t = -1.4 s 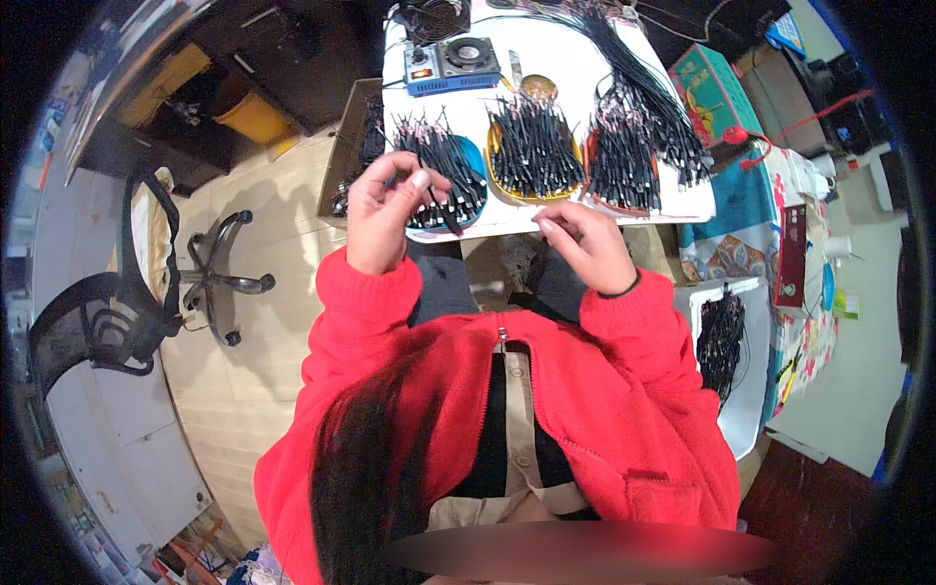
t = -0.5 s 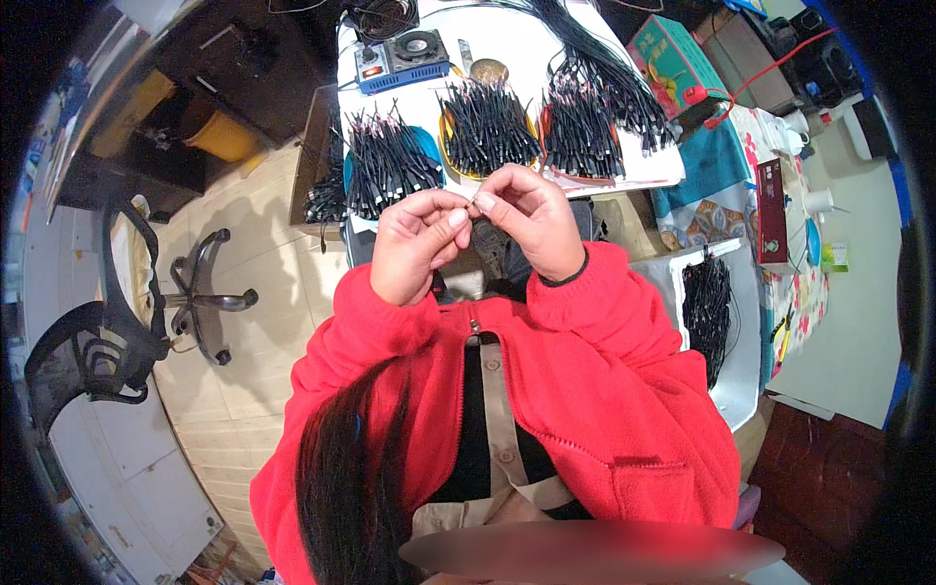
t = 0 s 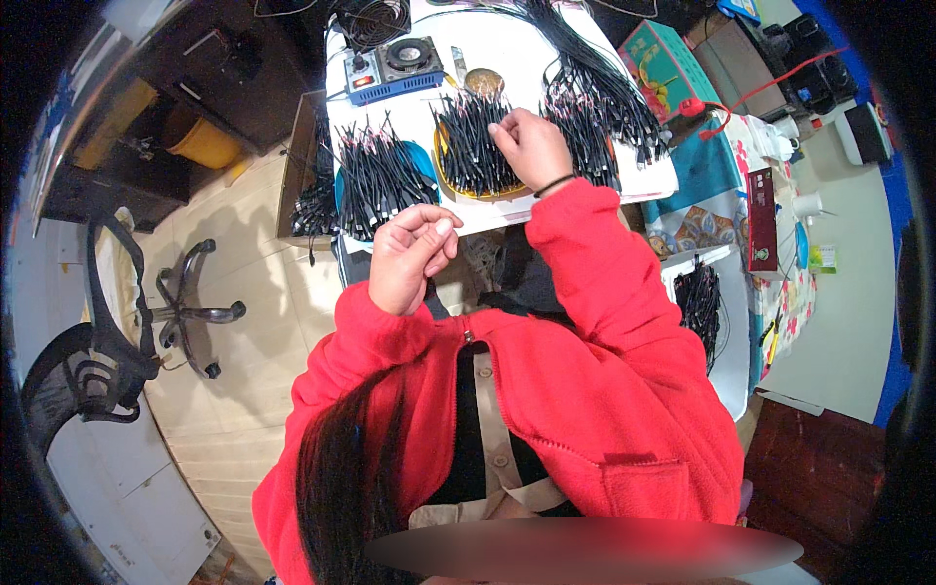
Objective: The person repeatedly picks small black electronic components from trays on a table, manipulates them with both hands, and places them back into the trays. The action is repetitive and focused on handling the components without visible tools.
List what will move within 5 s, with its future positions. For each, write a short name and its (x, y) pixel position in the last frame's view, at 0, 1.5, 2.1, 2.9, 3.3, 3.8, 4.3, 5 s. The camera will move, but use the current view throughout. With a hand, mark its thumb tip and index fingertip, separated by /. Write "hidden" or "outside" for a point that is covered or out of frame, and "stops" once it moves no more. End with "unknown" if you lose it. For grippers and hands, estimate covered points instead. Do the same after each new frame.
bunch of short black cables: (437, 243) (485, 246) (504, 256) (493, 249) (492, 268) (353, 273) (476, 272) (500, 299)
short black cable: hidden hidden hidden hidden hidden (603, 144) (537, 257) (532, 270)
left hand: (446, 223)/(457, 221) (494, 232)/(500, 219) (501, 244)/(515, 248) (498, 229)/(512, 231) (495, 237)/(510, 239) (341, 250)/(358, 237) (470, 226)/(487, 216) (503, 266)/(522, 269)
right hand: (491, 129)/(505, 133) (512, 225)/(511, 217) (527, 230)/(517, 230) (608, 134)/(614, 139) (599, 134)/(607, 140) (603, 129)/(609, 131) (545, 256)/(552, 253) (539, 267)/(541, 250)

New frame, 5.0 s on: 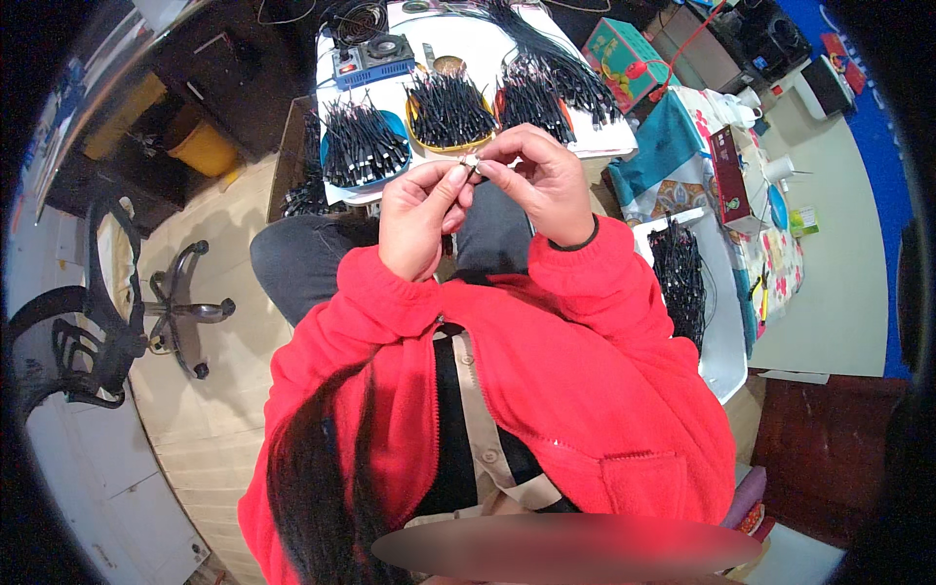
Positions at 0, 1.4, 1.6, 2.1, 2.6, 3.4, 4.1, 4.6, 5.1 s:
bunch of short black cables: (456, 202) (502, 241) (509, 230) (473, 185) (478, 189) (460, 215) (415, 110) (422, 187) (451, 205)
long black cable: hidden hidden hidden (575, 58) (561, 49) (549, 40) (419, 188) hidden hidden
left hand: (456, 169)/(474, 174) (504, 215)/(518, 224) (508, 228)/(517, 230) (476, 177)/(484, 185) (479, 176)/(488, 186) (460, 186)/(471, 194) (414, 63)/(431, 67) (422, 170)/(435, 167) (455, 193)/(461, 189)
right hand: (489, 169)/(488, 153) (535, 198)/(517, 199) (526, 206)/(499, 202) (589, 77)/(596, 73) (586, 73)/(590, 72) (581, 71)/(585, 70) (452, 245)/(454, 239) (467, 178)/(461, 159) (470, 178)/(472, 179)

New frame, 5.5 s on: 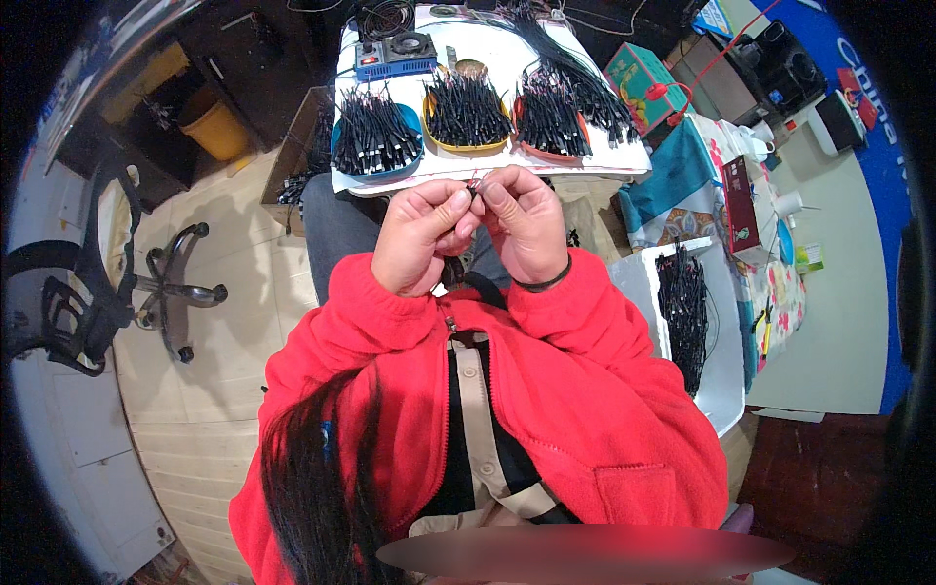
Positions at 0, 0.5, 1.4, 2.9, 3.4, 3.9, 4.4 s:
bunch of short black cables: (465, 216) (465, 218) (473, 228) (464, 251) (471, 260) (486, 245) (483, 247)
left hand: (462, 193)/(477, 207) (466, 202)/(481, 212) (478, 216)/(493, 220) (474, 242)/(480, 258) (482, 253)/(488, 266) (481, 259)/(485, 246) (480, 257)/(483, 249)
right hand: (492, 187)/(486, 189) (494, 194)/(482, 196) (489, 195)/(477, 192) (499, 245)/(494, 222) (506, 251)/(505, 234) (507, 240)/(501, 243) (497, 247)/(500, 245)

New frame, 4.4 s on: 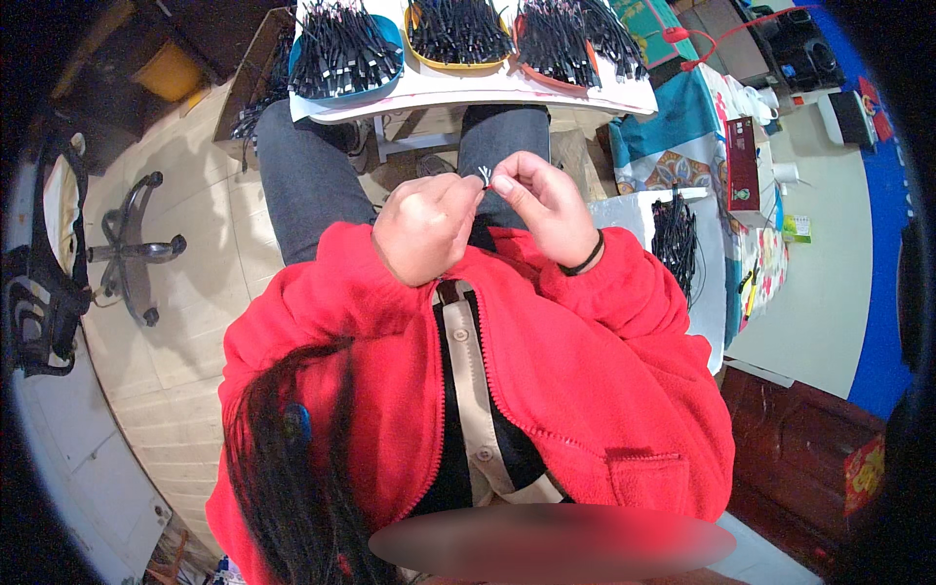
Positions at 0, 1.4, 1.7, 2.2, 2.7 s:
bunch of short black cables: (478, 186) (449, 227) (450, 228) (443, 219) (447, 208)
left hand: (475, 198)/(479, 188) (457, 203)/(471, 192) (466, 207)/(476, 198) (461, 198)/(471, 190) (460, 184)/(473, 176)
right hand: (494, 186)/(497, 183) (519, 194)/(524, 169) (495, 206)/(502, 196) (500, 200)/(506, 189) (504, 186)/(493, 180)

